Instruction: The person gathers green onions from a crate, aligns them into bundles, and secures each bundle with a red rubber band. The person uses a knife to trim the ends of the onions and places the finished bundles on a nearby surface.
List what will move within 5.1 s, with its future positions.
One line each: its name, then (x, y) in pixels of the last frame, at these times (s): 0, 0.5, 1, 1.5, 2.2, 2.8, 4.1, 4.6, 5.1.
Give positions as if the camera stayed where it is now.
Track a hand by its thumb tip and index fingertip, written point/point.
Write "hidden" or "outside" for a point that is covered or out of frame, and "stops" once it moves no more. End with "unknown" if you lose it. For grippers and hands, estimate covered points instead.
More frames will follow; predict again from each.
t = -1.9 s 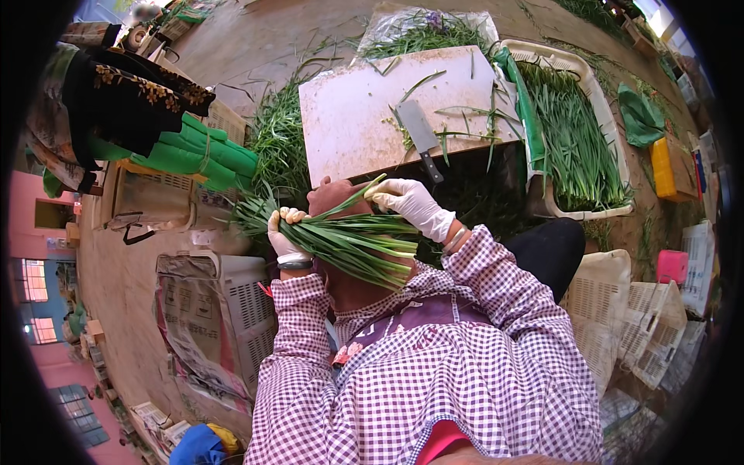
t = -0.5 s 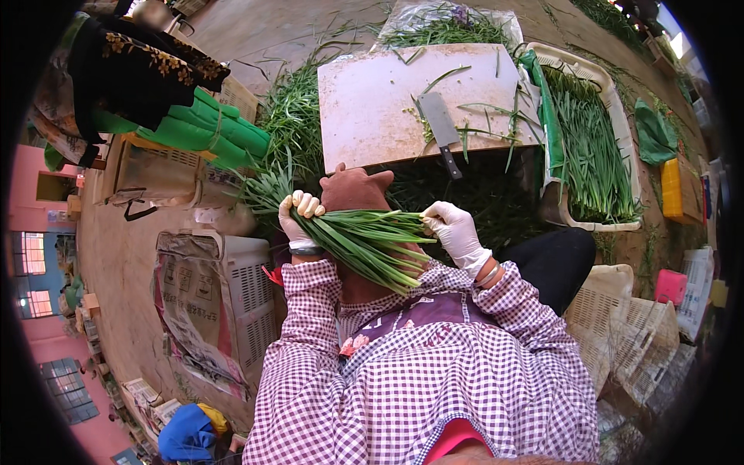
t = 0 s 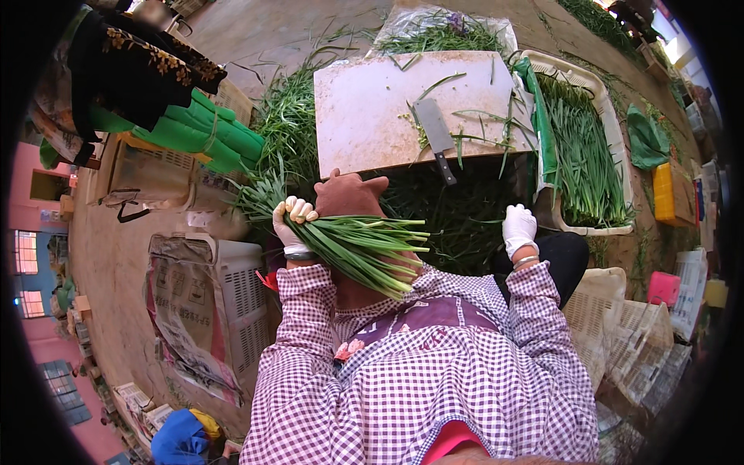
small bunch of trimmed green onions: (337, 241) (333, 241) (329, 242) (327, 245) (328, 248) (324, 246) (453, 154) (454, 152) (524, 121)
left hand: (282, 202)/(287, 213) (278, 202)/(283, 216) (276, 203)/(281, 215) (273, 206)/(279, 218) (266, 213)/(271, 218) (263, 203)/(271, 211) (415, 216)/(414, 203) (428, 213)/(425, 210) (400, 275)/(400, 273)
right hand: (507, 215)/(511, 216) (383, 227)/(379, 218) (380, 218)/(381, 216) (366, 230)/(366, 223) (415, 202)/(419, 199) (392, 226)/(384, 215) (453, 146)/(438, 137) (453, 147)/(440, 139) (529, 111)/(520, 101)

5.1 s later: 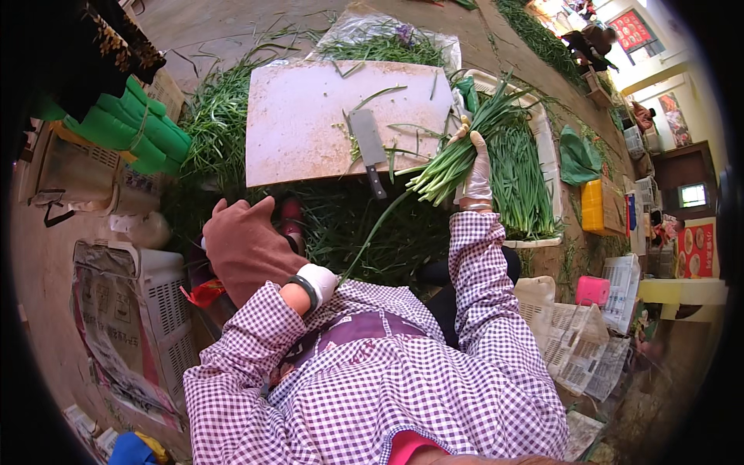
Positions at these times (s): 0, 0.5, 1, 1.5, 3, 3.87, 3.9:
small bunch of trimmed green onions: (467, 142) (447, 146) (424, 138) (327, 150) (322, 150) (352, 155) (352, 154)
left hand: (329, 290)/(329, 288) (383, 196)/(377, 184) (416, 214)/(379, 159) (356, 191)/(357, 189) (355, 192)/(359, 182) (373, 215)/(358, 205) (368, 209)/(357, 204)
right hand: (474, 132)/(465, 122) (449, 137)/(444, 126) (406, 145)/(407, 136) (365, 172)/(364, 171) (393, 275)/(393, 276) (359, 203)/(357, 201) (360, 202)/(359, 201)

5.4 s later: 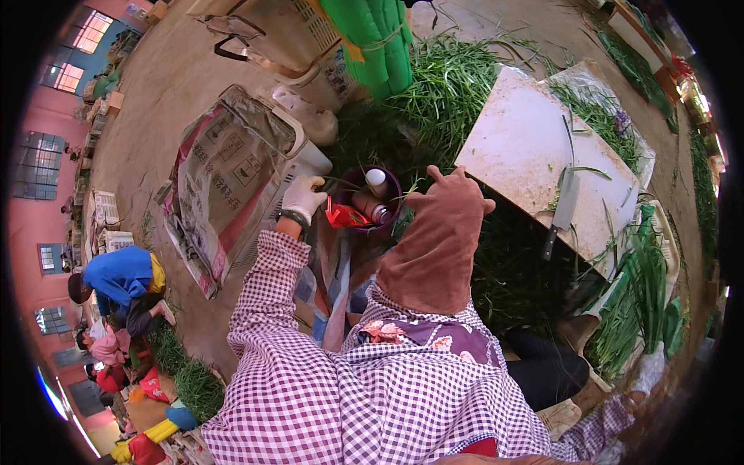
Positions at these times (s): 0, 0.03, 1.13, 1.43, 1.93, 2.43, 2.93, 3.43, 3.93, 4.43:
small bunch of trimmed green onions: (650, 296) (652, 296) (623, 172) (577, 167) (624, 206) (619, 267) (679, 159) (504, 126) (508, 136) (508, 136)
red tie band: hidden hidden (519, 77) (554, 141) (540, 154) (540, 154) (536, 149) (534, 146) (535, 147) (541, 151)
left hand: (326, 196)/(322, 183) (322, 201)/(316, 186) (486, 151)/(489, 156) (531, 179)/(530, 184) (524, 189)/(519, 197) (513, 183)/(510, 190) (507, 178)/(504, 182) (506, 185)/(503, 190) (508, 185)/(504, 185) (518, 207)/(527, 198)
right hand: (653, 351)/(657, 342) (654, 355)/(659, 346) (629, 237)/(637, 226) (607, 216)/(607, 213) (638, 247)/(636, 249) (629, 315)/(631, 311) (687, 234)/(698, 221) (535, 153)/(535, 151) (550, 193)/(566, 172) (619, 329)/(623, 327)

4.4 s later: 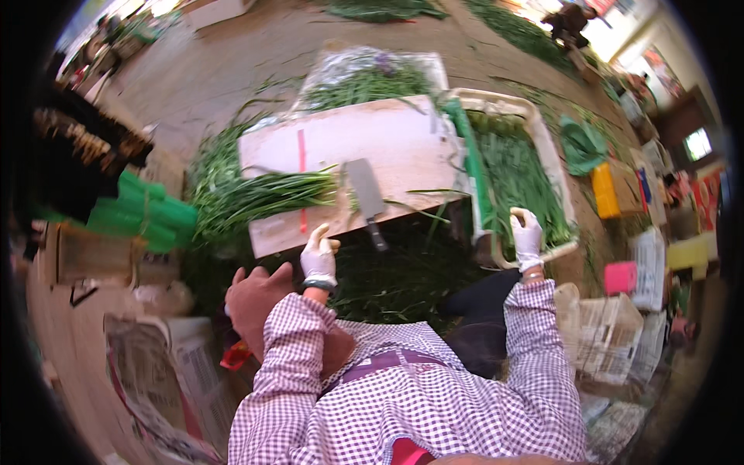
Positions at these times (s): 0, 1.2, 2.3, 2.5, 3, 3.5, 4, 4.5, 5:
large bunch of green onions: hidden (505, 197) (512, 199) (513, 197) (518, 189) (512, 180) (501, 183) (507, 173) (454, 181)
left hand: (324, 240)/(325, 225) (476, 240)/(475, 228) (499, 222)/(501, 217) (501, 217)/(503, 214) (512, 207)/(506, 198) (512, 192)/(520, 201) (494, 196)/(506, 202) (507, 190)/(521, 198) (434, 211)/(452, 220)
right hand: (513, 216)/(514, 211) (494, 237)/(520, 219) (521, 220)/(521, 215) (533, 214)/(528, 214) (535, 208)/(533, 209) (514, 214)/(527, 192) (531, 212)/(527, 209) (494, 231)/(495, 233) (504, 229)/(508, 222)

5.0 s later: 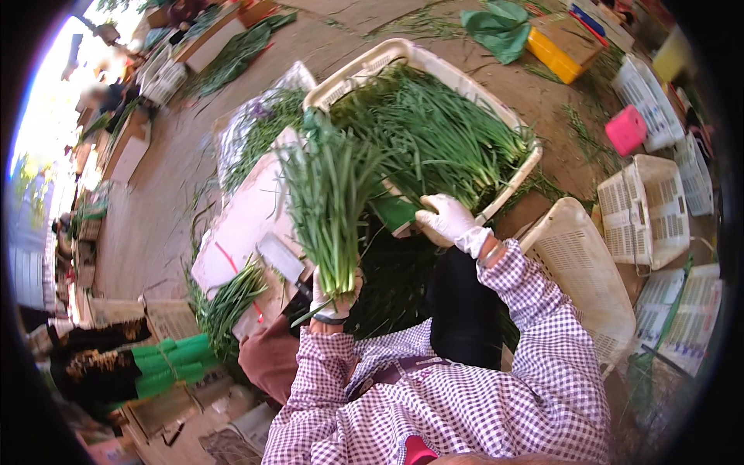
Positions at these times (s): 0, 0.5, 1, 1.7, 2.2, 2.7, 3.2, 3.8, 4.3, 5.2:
large bunch of green onions: (331, 209) (342, 230) (323, 235) (263, 172) (259, 189) (252, 224) (243, 236) (272, 215) (295, 214) (395, 250)
left hand: (321, 258)/(347, 251) (370, 312)/(354, 287) (359, 315)/(335, 273) (288, 218)/(259, 186) (275, 213)/(272, 199) (275, 235)/(277, 226) (272, 230)/(268, 211) (282, 282)/(274, 272) (305, 293)/(296, 279) (316, 319)/(319, 298)
right hand: (419, 215)/(426, 198) (351, 256)/(342, 251) (346, 263)/(337, 257) (269, 214)/(262, 183) (262, 229)/(252, 207) (239, 253)/(234, 230) (220, 240)/(209, 232) (256, 207)/(242, 186) (277, 199)/(274, 186) (449, 153)/(437, 158)

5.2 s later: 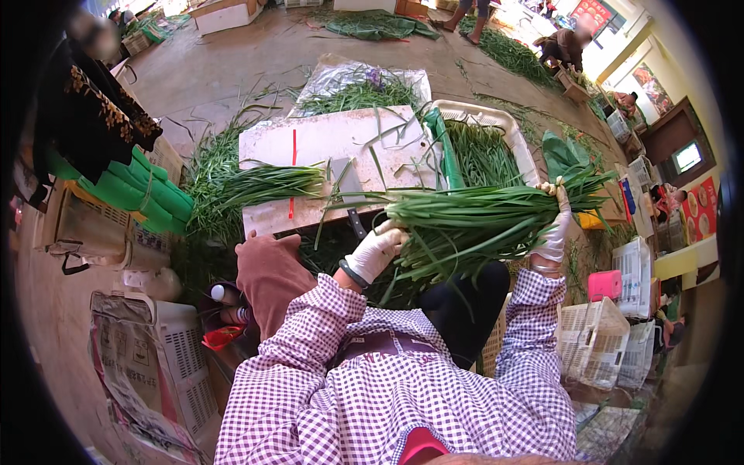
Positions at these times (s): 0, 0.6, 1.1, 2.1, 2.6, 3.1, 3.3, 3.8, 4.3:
large bunch of green onions: (488, 221) (504, 236) (505, 246) (512, 253) (507, 263) (503, 266) (505, 267) (507, 256) (503, 249)
left hand: (398, 233)/(407, 221) (416, 268)/(419, 243) (420, 261)/(429, 244) (415, 280)/(416, 280) (418, 262)/(419, 273) (426, 263)/(428, 263) (420, 264)/(424, 263) (403, 229)/(423, 231) (404, 234)/(418, 249)
right hand: (562, 186)/(555, 184) (585, 205)/(582, 197) (583, 216)/(580, 205) (587, 231)/(587, 224) (576, 242)/(577, 237) (579, 238)/(580, 232) (586, 242)/(586, 236) (603, 222)/(598, 215) (576, 223)/(572, 222)

